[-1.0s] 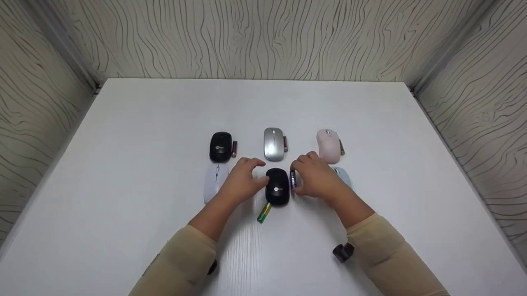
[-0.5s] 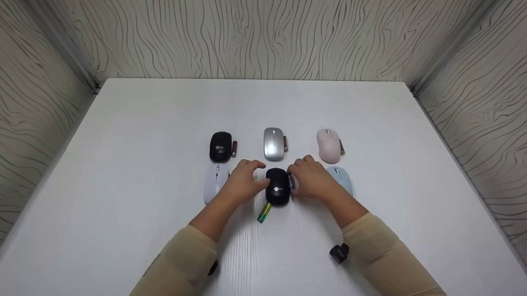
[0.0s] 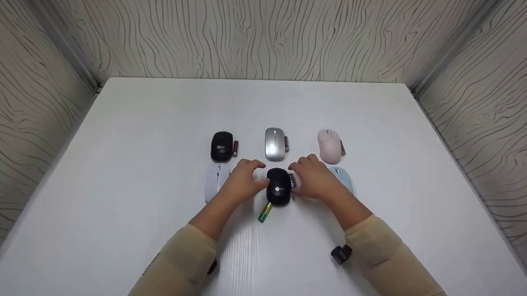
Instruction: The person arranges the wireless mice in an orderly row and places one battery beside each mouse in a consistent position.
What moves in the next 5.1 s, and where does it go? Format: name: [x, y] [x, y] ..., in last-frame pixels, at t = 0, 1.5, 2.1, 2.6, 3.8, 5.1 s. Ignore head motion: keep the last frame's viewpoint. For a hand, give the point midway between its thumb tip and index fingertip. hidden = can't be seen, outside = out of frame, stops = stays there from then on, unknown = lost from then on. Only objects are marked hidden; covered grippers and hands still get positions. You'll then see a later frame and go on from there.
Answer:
green and gold battery: [265, 212] [261, 218] [259, 220] [260, 220] [323, 171] [354, 180]
left hand: [274, 180] [269, 182] [269, 182] [268, 182] [300, 171] [313, 179]
right hand: [297, 187] [269, 224] [267, 226] [267, 224] [328, 181] [359, 190]

